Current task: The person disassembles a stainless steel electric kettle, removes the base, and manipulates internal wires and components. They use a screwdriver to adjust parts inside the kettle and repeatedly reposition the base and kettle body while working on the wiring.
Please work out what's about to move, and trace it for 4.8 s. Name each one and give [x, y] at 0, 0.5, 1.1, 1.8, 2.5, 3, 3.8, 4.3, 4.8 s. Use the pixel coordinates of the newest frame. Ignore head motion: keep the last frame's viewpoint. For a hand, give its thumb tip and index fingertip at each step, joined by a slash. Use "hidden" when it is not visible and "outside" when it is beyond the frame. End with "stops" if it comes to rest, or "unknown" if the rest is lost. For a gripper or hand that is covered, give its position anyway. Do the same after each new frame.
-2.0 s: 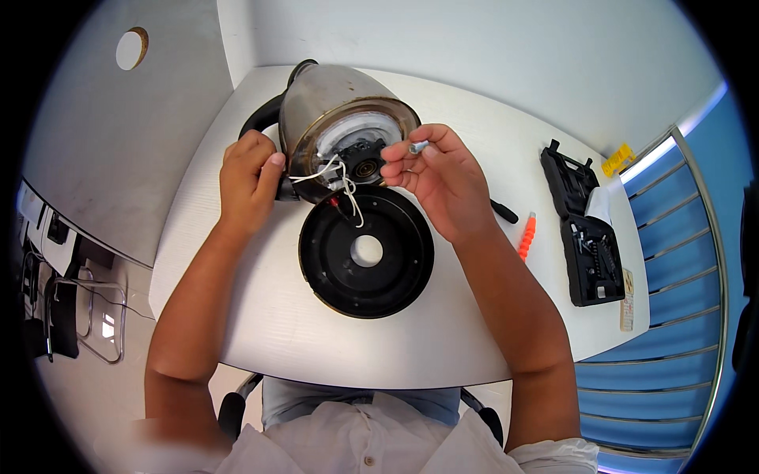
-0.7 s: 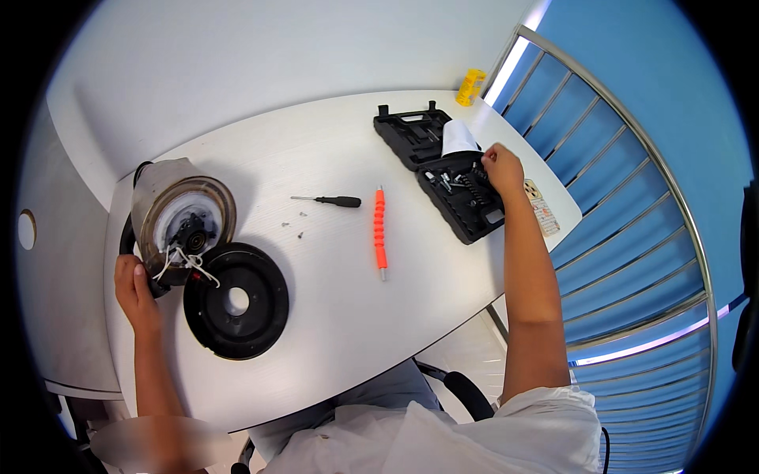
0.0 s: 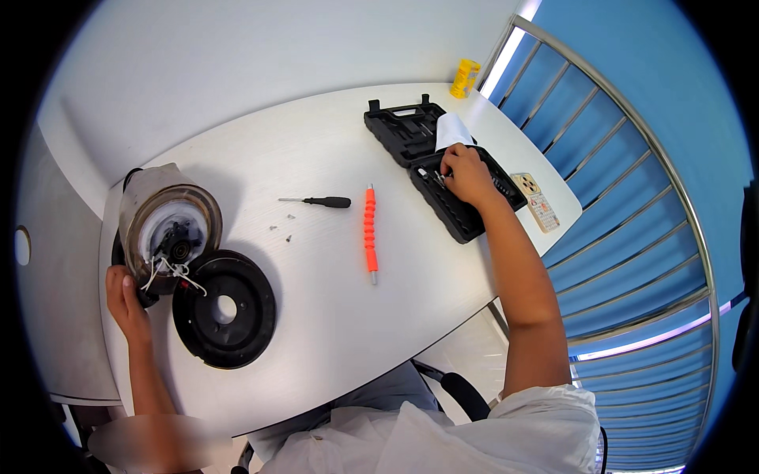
stainless steel electric kettle: [166, 228] [169, 227] [165, 227] [163, 222] [162, 223] [161, 222] [157, 226] [159, 226] [156, 243]
small silver socket: hidden [450, 164] [333, 200] [202, 222] [198, 217] [196, 217] [195, 210] [192, 206] [193, 223]
left hand: [124, 274]/[131, 280] [128, 273]/[133, 282] [133, 274]/[137, 282] [137, 270]/[141, 278] [137, 269]/[142, 277] [139, 270]/[142, 277] [175, 317]/[143, 293] [180, 316]/[168, 304] [187, 343]/[167, 322]
right hand: [448, 178]/[445, 173] [448, 171]/[449, 163] [333, 201]/[325, 187] [206, 227]/[213, 218] [206, 224]/[204, 217] [206, 223]/[199, 219] [199, 218]/[198, 208] [196, 212]/[195, 203] [195, 227]/[196, 218]

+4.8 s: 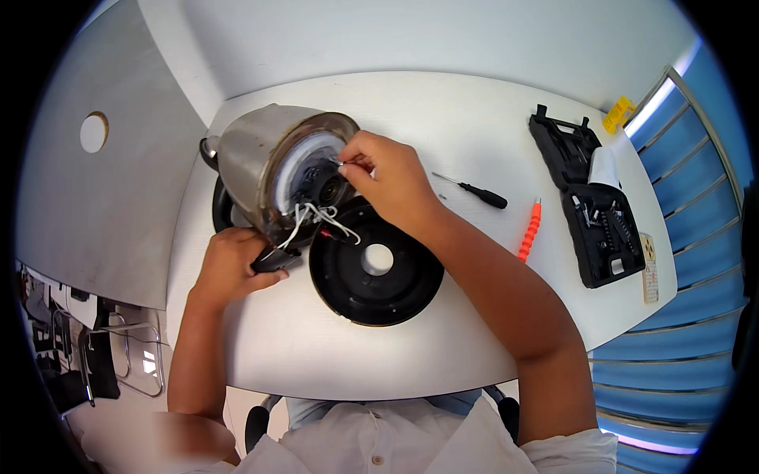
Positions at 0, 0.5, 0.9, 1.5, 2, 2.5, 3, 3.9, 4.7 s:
stainless steel electric kettle: [282, 168] [279, 172] [278, 173] [285, 170] [286, 169] [285, 168] [285, 169] [281, 167] [266, 167]
small silver socket: [340, 164] [328, 164] [328, 163] [358, 142] [366, 152] [364, 159] [353, 149] [329, 158] hidden
left hand: [279, 280]/[265, 252] [271, 283]/[255, 262] [268, 286]/[255, 262] [282, 280]/[266, 255] [286, 280]/[264, 261] [287, 281]/[262, 262] [287, 280]/[261, 262] [278, 282]/[266, 249] [265, 274]/[243, 254]
right hand: [342, 169]/[345, 159] [333, 168]/[336, 161] [335, 166]/[337, 157] [365, 145]/[360, 138] [378, 152]/[371, 141] [376, 158]/[372, 148] [360, 151]/[353, 141] [337, 159]/[338, 153] [350, 143]/[354, 137]

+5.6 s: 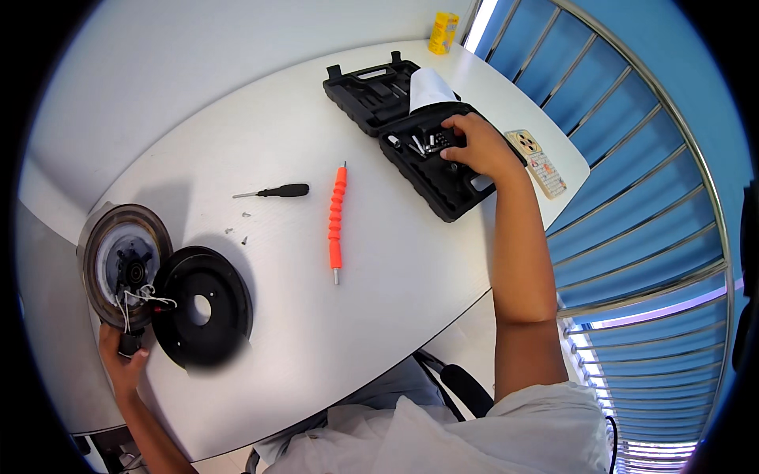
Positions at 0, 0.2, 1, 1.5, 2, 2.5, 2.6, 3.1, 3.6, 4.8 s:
small silver socket: hidden hidden hidden hidden hidden [451, 118] [441, 118] [139, 232] [147, 227] [135, 234]
black screwdriver bit holder strip: [444, 139] [450, 137] [461, 133] [486, 133] hidden hidden hidden [490, 138] stops
left hand: [146, 351]/[125, 318] [146, 350]/[126, 317] [146, 348]/[130, 320] [146, 349]/[131, 318] [147, 347]/[130, 316] [149, 348]/[131, 319] [149, 350]/[131, 323] [163, 348]/[140, 322] stops
right hand: [446, 152]/[445, 127] [455, 148]/[449, 125] [468, 139]/[460, 132] [489, 124]/[481, 116] [476, 139]/[469, 130] [449, 123]/[439, 115] [439, 126]/[429, 117] [149, 237]/[156, 231] [151, 231]/[158, 227] [137, 234]/[152, 237]

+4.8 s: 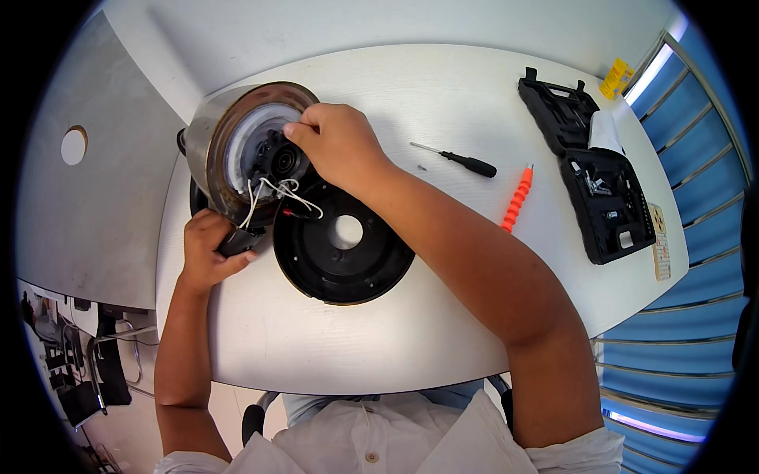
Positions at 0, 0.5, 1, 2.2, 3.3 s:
stainless steel electric kettle: [251, 152] [251, 152] [252, 152] [255, 153] [239, 163]
small silver socket: [285, 132] [286, 134] hidden hidden [311, 261]
left hand: [255, 258]/[239, 227] [257, 261]/[241, 229] [257, 260]/[242, 227] [254, 269]/[235, 229] [300, 259]/[313, 272]
right hand: [288, 133]/[304, 144] [288, 134]/[307, 144] [285, 130]/[307, 146] [302, 115]/[318, 135] [475, 206]/[448, 201]

